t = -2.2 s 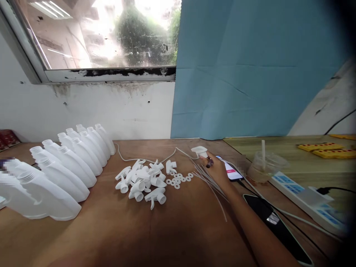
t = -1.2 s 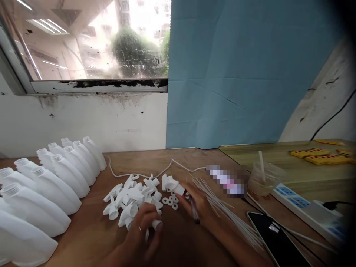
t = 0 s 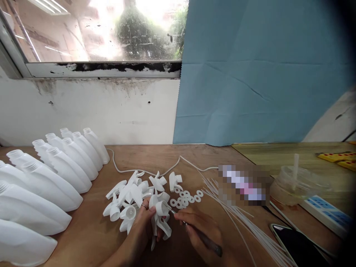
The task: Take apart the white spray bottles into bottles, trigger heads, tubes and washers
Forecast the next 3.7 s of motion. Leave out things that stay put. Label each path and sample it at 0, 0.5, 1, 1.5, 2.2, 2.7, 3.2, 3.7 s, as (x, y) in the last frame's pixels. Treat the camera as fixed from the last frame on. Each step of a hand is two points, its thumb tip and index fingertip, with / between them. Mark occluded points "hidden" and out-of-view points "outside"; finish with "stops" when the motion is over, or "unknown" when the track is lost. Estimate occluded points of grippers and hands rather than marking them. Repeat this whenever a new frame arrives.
white trigger spray head: (159, 208) (161, 212) (164, 227) (159, 215) (159, 208) (168, 220) (183, 201) (180, 223)
metal tweezers: (200, 236) (201, 241) (203, 225) (175, 223) (209, 227) (193, 227) (206, 203) (207, 200)
left hand: (156, 206)/(158, 205) (159, 209)/(161, 206) (165, 217)/(167, 215) (159, 205)/(162, 210) (158, 203)/(160, 207) (167, 222)/(169, 211) unknown
right hand: (189, 226)/(175, 218) (189, 227)/(177, 226) (193, 215)/(186, 230) (186, 229)/(173, 227) (193, 208)/(182, 199) (181, 235)/(176, 219) (191, 199)/(191, 197) (200, 195)/(193, 185)

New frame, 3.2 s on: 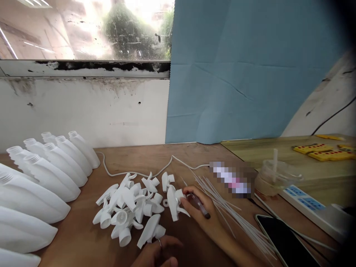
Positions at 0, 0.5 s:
white trigger spray head: (175, 201) (172, 223)
right hand: (182, 199)/(183, 197) (191, 194)/(185, 185)

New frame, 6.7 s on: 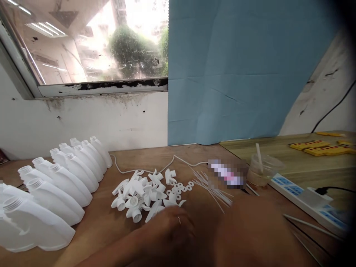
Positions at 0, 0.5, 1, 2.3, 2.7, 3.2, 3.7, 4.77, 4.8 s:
white trigger spray head: (172, 203) (172, 203) (175, 201) (168, 198) (170, 197) (173, 196) (174, 198) (171, 198) (171, 198)
left hand: (189, 238)/(193, 237) (171, 209)/(176, 200) (169, 204)/(170, 196) (168, 202)/(170, 202) (169, 203)/(170, 204) (168, 204)/(169, 202) (169, 205)/(172, 199) (170, 206)/(172, 193) (170, 206)/(172, 193)
right hand: outside/(207, 261) (183, 186)/(180, 186) (177, 185)/(176, 184) (171, 202)/(169, 200) (172, 204)/(167, 198) (180, 186)/(177, 185) (204, 181)/(199, 179) (172, 188)/(174, 193) (172, 188)/(174, 193)

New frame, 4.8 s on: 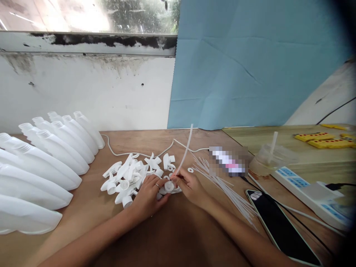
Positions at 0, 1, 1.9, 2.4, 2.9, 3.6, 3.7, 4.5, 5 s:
white trigger spray head: (170, 188) (168, 188) (177, 175) (189, 160) (197, 155) (205, 155) (199, 156) (179, 178) (180, 180)
white plastic bottle: (28, 216) (28, 216) (28, 216) (72, 195) (101, 181) (109, 175) (111, 176) (127, 183) (128, 184)
thin translucent dip tube: (186, 151) (182, 154) (131, 149) (146, 147) (160, 146) (173, 161) (172, 163) hidden hidden
left hand: (168, 193)/(170, 181) (168, 193)/(170, 182) (148, 190)/(145, 172) unknown
right hand: (172, 177)/(173, 181) (168, 181)/(171, 186) (180, 179)/(176, 171) (193, 161)/(189, 160) (201, 156)/(198, 152) (202, 156)/(206, 154) (196, 159)/(199, 154) (173, 181)/(174, 175) (171, 184)/(175, 178)

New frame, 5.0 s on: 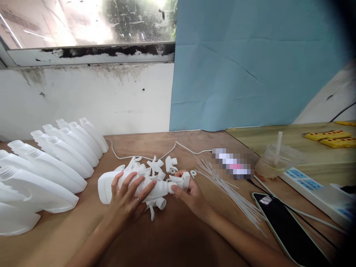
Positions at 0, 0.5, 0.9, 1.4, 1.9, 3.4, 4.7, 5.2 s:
white trigger spray head: (181, 182) (181, 182) (179, 183) (182, 183) (182, 183) (202, 176) (152, 102) (168, 106)
white plastic bottle: (131, 187) (131, 188) (131, 188) (133, 190) (133, 190) (155, 189) (160, 136) (167, 126)
left hand: (146, 196)/(155, 182) (146, 197)/(155, 182) (146, 196)/(155, 182) (148, 198)/(157, 183) (149, 198)/(156, 184) (145, 204)/(141, 173) (159, 141)/(155, 141) (168, 131)/(164, 130)
right hand: (172, 187)/(176, 181) (173, 186)/(177, 181) (172, 189)/(177, 181) (175, 185)/(179, 182) (174, 187)/(179, 180) (184, 191)/(183, 169) (191, 171)/(191, 170) (187, 174)/(186, 171)

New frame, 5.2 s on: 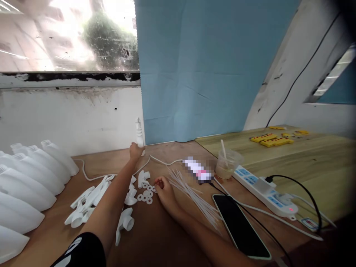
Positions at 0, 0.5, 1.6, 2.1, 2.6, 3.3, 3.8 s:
white trigger spray head: (124, 223) (124, 223) (145, 217) (139, 210) (136, 208) (137, 211) (137, 208)
small white washer: hidden hidden (161, 186) (151, 189) (135, 206) hidden hidden
left hand: (142, 146)/(138, 145) (144, 143)/(141, 143) (142, 229)/(154, 218) (138, 214)/(140, 202) (137, 213)/(140, 200) (138, 217)/(142, 206) (138, 217)/(141, 212)
right hand: (157, 186)/(155, 183) (158, 184)/(155, 182) (163, 186)/(157, 186) (152, 185)/(152, 188) (143, 207)/(133, 210) (140, 211)/(137, 208) (140, 211)/(136, 212)

